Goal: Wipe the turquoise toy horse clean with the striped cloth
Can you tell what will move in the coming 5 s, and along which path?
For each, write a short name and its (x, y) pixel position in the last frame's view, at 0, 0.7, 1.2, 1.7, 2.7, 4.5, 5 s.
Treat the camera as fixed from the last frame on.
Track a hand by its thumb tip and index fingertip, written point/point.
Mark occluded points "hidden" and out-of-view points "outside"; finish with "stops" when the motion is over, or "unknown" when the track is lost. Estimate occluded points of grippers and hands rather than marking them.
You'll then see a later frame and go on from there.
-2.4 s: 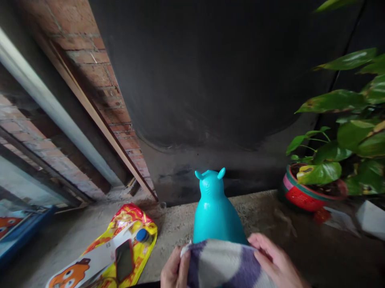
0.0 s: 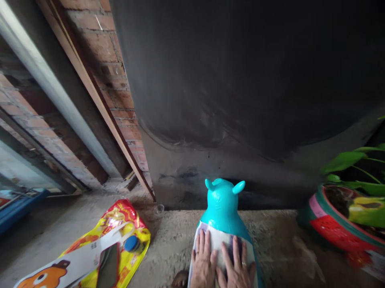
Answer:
purple and white striped cloth: (221, 256) (222, 273) (221, 252) (220, 276) (220, 270) hidden (224, 265)
left hand: (213, 251)/(206, 234) (210, 269)/(204, 250) (209, 242)/(203, 228) (210, 269)/(204, 250) (208, 265)/(203, 248) unknown

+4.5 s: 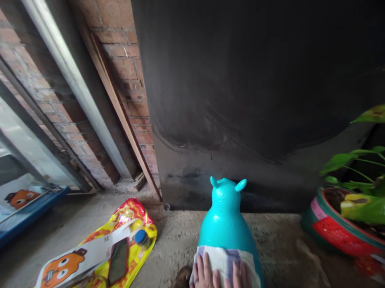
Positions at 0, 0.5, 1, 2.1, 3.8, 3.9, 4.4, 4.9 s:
purple and white striped cloth: hidden (225, 257) (231, 259) (231, 249) (224, 257) (224, 249) (224, 250) (224, 267)

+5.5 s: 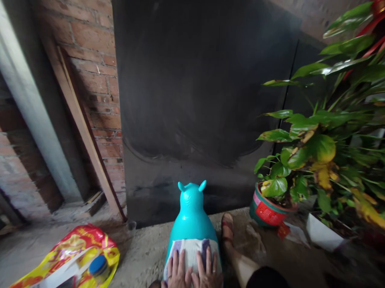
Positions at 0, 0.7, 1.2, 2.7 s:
purple and white striped cloth: (192, 260) (191, 236) (193, 269) (194, 253)
left hand: (185, 268)/(182, 252) (186, 237)/(180, 229) (192, 277)/(183, 257) (180, 240)/(176, 234)
right hand: (194, 269)/(198, 252) (191, 234)/(193, 221) (193, 281)/(198, 261) (195, 260)/(196, 245)

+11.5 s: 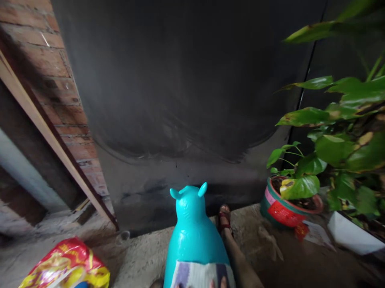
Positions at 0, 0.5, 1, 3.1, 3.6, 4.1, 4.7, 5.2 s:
purple and white striped cloth: (202, 276) (195, 251) outside outside outside (189, 265) outside (196, 250)
right hand: (212, 216)/(212, 206) (194, 249)/(198, 230) unknown

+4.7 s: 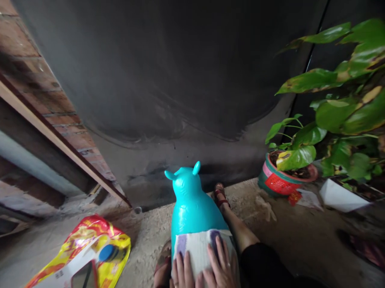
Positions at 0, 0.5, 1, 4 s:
purple and white striped cloth: (202, 257) (199, 216) (208, 245) hidden
left hand: (193, 261)/(183, 247) (198, 217)/(187, 205) (199, 247)/(200, 232) unknown
right hand: (206, 235)/(206, 223) (203, 212)/(204, 199) (216, 249)/(222, 236) unknown

